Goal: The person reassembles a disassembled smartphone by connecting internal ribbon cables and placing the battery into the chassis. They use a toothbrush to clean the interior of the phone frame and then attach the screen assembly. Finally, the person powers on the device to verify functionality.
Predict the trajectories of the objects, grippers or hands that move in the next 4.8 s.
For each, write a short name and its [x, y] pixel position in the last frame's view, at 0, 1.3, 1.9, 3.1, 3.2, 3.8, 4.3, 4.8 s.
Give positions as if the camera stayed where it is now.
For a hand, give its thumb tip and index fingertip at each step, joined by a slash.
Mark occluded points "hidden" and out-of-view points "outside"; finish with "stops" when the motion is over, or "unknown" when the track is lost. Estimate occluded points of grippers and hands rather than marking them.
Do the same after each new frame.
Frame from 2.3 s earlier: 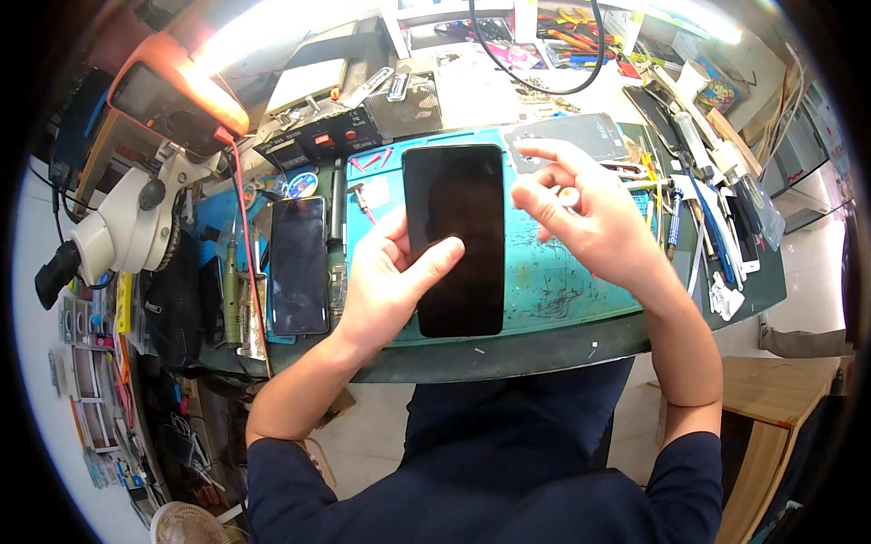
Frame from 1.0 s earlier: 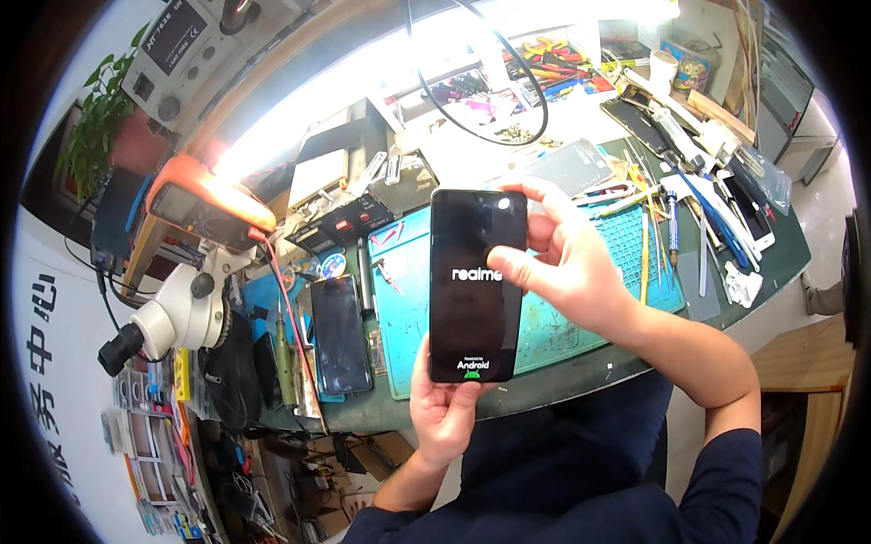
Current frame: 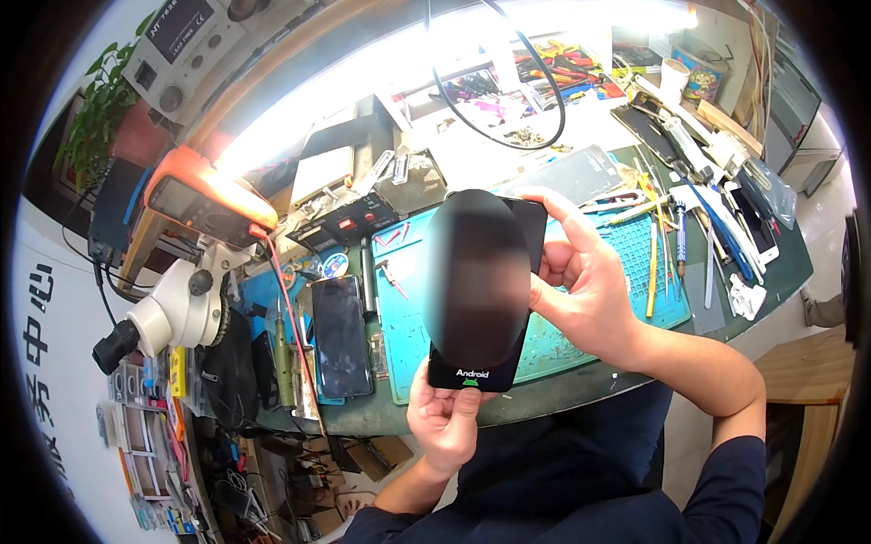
realme smartphone: [486, 294] [467, 276] [469, 275] [474, 288] [474, 282] [470, 286] [455, 337] [458, 338]
left hand: [469, 387]/[439, 342] [449, 359]/[441, 324] [447, 355]/[446, 314] [501, 354]/[468, 313] [504, 353]/[468, 311] [445, 352]/[444, 338] [431, 344]/[376, 289] [429, 334]/[382, 292]
right hand: [504, 278]/[517, 196] [489, 297]/[479, 246] [490, 310]/[474, 267] [492, 309]/[486, 295] [491, 309]/[486, 286] [494, 326]/[480, 286] [494, 362]/[481, 331] [495, 364]/[483, 334]

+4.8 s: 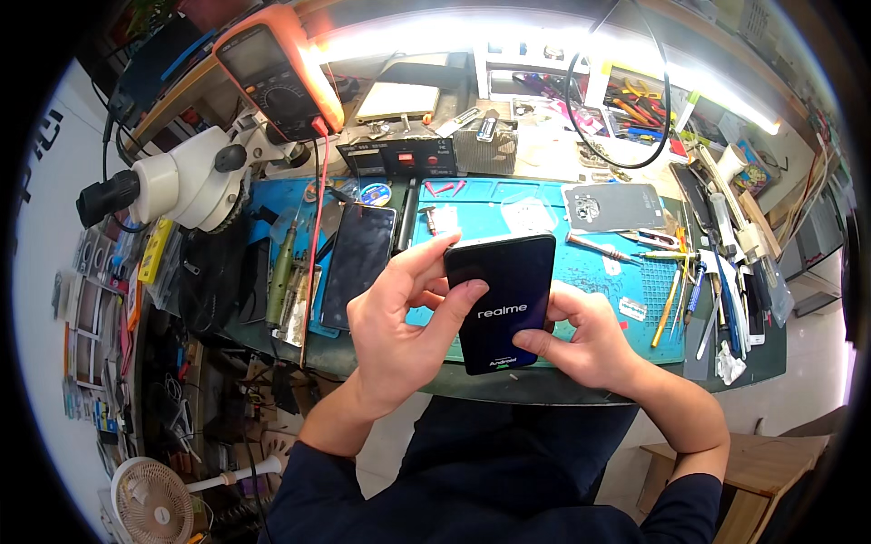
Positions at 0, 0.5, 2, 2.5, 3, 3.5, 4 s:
realme smartphone: [499, 303] [497, 313] [522, 308] [521, 312] [518, 310] [523, 313] [527, 313]
metal precision screwdriver: [603, 250] [603, 250] [603, 250] [603, 250] [619, 182] [583, 196] [594, 262]
left hand: [480, 289]/[451, 232] [471, 282]/[444, 231] [507, 340]/[511, 279] [535, 386]/[532, 323] [534, 348]/[549, 307] [524, 296]/[534, 276] [537, 287]/[536, 275]
right hand: [517, 341]/[515, 309] [517, 343]/[507, 312] [546, 347]/[542, 317] [597, 316]/[587, 288] [602, 191]/[610, 164] [587, 196]/[591, 161] [593, 261]/[602, 212]

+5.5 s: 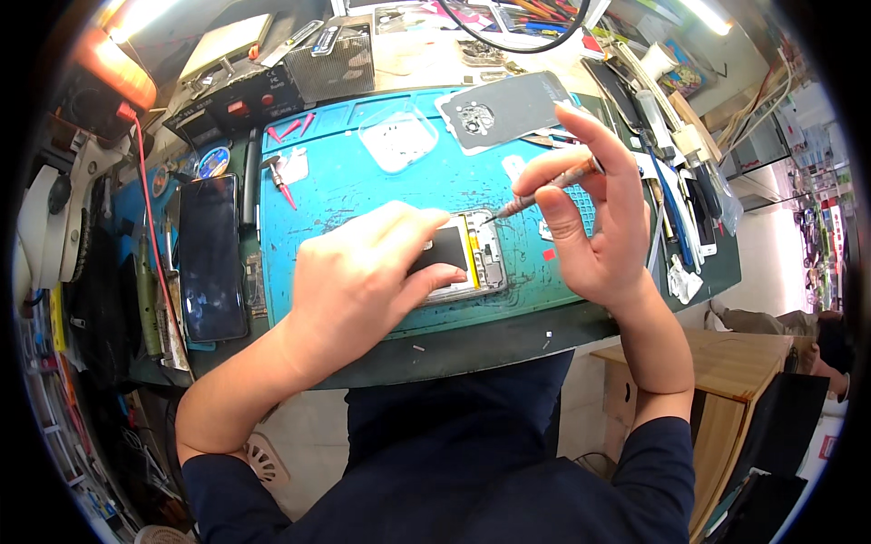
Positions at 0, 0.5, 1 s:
metal precision screwdriver: [544, 189] [526, 201] [515, 190]
left hand: [446, 276]/[438, 226] [456, 319]/[452, 255] [455, 326]/[450, 255]
right hand: [531, 191]/[544, 108] [507, 215]/[502, 138] [512, 198]/[478, 131]

